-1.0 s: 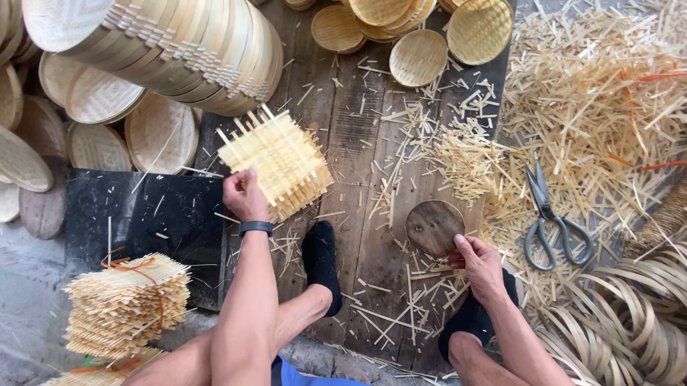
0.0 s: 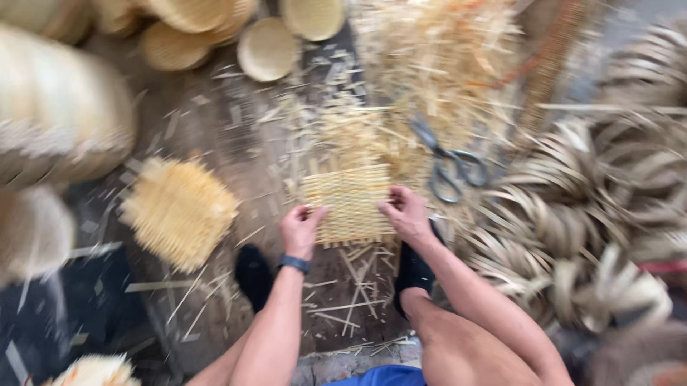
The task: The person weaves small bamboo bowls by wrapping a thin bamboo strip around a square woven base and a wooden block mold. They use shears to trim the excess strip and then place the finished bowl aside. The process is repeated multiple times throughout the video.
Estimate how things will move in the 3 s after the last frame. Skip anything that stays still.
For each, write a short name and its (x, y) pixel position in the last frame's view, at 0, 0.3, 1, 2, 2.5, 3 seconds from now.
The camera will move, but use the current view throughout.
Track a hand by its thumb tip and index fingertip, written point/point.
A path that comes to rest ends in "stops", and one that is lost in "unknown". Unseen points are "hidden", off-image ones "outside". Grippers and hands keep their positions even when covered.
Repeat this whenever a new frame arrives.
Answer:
square woven bamboo base: (349, 204) (351, 198) (368, 212) stops
thin bamboo strip ring: hidden hidden hidden (381, 314) (384, 304) (329, 227)
left hand: (324, 210)/(318, 208) (314, 199)/(293, 190) (320, 195)/(304, 184) (321, 234)/(345, 259) (310, 216)/(335, 267) (272, 211)/(289, 215)
right hand: (379, 202)/(386, 189) (617, 182)/(629, 179) (658, 206)/(667, 207) (356, 277)/(337, 272) (354, 278)/(347, 267) (374, 207)/(350, 218)

